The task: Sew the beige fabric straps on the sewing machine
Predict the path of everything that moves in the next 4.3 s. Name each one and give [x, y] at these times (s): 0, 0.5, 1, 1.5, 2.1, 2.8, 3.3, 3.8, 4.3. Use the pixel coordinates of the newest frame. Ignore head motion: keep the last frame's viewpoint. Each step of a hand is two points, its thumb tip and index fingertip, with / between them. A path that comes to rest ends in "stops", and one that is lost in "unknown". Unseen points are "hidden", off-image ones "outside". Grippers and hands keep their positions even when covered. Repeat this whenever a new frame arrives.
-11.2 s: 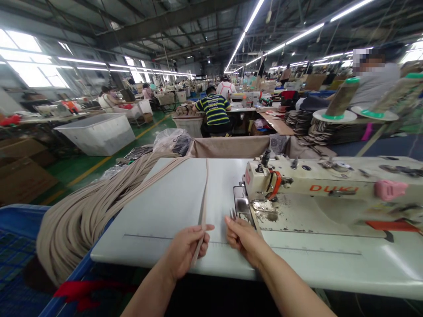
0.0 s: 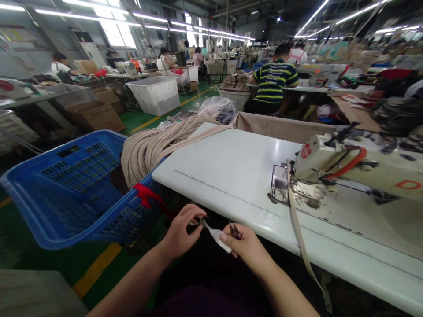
dark thread snips: [235, 232] [250, 224] [250, 224] [245, 228] [240, 231] [229, 228] stops
white fabric strip: [217, 236] [221, 223] [227, 228] [225, 230] [221, 223] [216, 215] stops
left hand: [202, 224]/[206, 215] [225, 221]/[226, 227] [227, 224]/[228, 229] [220, 222]/[218, 224] [226, 226]/[227, 226] [223, 219]/[218, 211] [225, 222]/[221, 212] stops
right hand: [219, 232]/[225, 240] [232, 220]/[232, 217] [233, 220]/[233, 220] [229, 225]/[229, 229] [224, 228]/[227, 235] [232, 226]/[227, 238] [231, 224]/[229, 238] stops

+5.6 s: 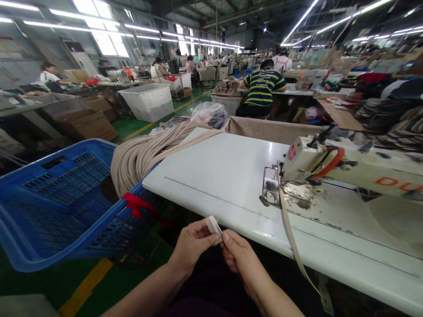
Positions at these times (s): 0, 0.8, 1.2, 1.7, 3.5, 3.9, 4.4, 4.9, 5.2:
dark thread snips: [220, 232] [221, 234] [221, 234] [222, 233] hidden [218, 240] [218, 244] [217, 250] [217, 250]
white fabric strip: [213, 227] [214, 228] [214, 228] [216, 231] [207, 227] [210, 233] [208, 238] [207, 243] [207, 243]
left hand: [221, 236]/[218, 223] [222, 239]/[220, 222] [222, 238]/[218, 217] [224, 241]/[221, 221] [210, 231]/[216, 223] [213, 239]/[219, 234] [214, 248]/[209, 250] [214, 253]/[208, 254] [214, 253]/[210, 253]

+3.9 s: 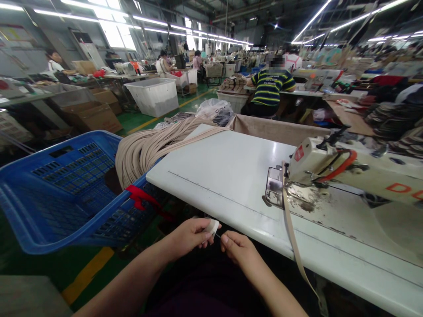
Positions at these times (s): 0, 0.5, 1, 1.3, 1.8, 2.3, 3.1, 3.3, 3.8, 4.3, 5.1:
dark thread snips: [219, 236] [219, 241] [218, 246] [218, 247] [218, 248] [218, 247] [219, 245] [221, 238] [222, 236] [223, 239] [282, 235]
white fabric strip: [211, 229] [210, 234] [208, 238] [208, 238] [208, 240] [208, 240] [210, 239] [206, 235] [173, 199] [178, 226] hidden
left hand: [214, 236]/[221, 231] [215, 244]/[209, 246] [215, 248]/[209, 250] [215, 248]/[211, 249] [215, 251]/[209, 252] [215, 250]/[208, 251] [214, 248]/[208, 247] [211, 242]/[205, 243] [174, 198]/[172, 196] [184, 217]/[177, 221] [254, 215]/[250, 219]
right hand: [221, 233]/[224, 249] [220, 235]/[225, 253] [219, 240]/[225, 259] [220, 240]/[226, 259] [220, 242]/[226, 261] [221, 243]/[227, 261] [221, 240]/[226, 256] [224, 235]/[227, 251] [218, 240]/[227, 249] [217, 242]/[227, 252] [260, 222]/[258, 228]

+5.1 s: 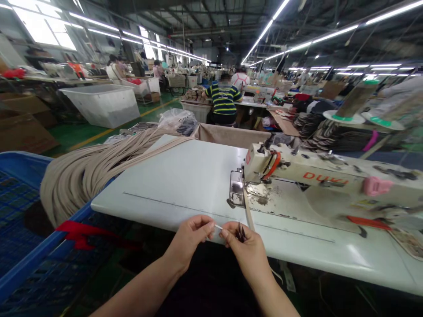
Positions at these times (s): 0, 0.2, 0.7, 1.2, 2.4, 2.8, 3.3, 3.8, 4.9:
dark thread snips: [241, 233] [250, 232] [259, 230] [260, 223] hidden hidden hidden hidden hidden
small white fabric sliver: [218, 227] [227, 222] [232, 221] [243, 213] hidden hidden hidden hidden hidden
left hand: [216, 221]/[214, 225] [221, 221]/[221, 217] [235, 219]/[233, 222] [242, 215]/[241, 218] [246, 185]/[248, 185] [249, 185]/[248, 186] [251, 184]/[250, 186] [252, 185]/[251, 185] [252, 188]/[251, 189]
right hand: [221, 227]/[222, 232] [230, 224]/[231, 228] [240, 220]/[238, 218] [248, 212]/[245, 214] [253, 189]/[247, 182] [255, 191]/[245, 183] [254, 188]/[250, 184] stops

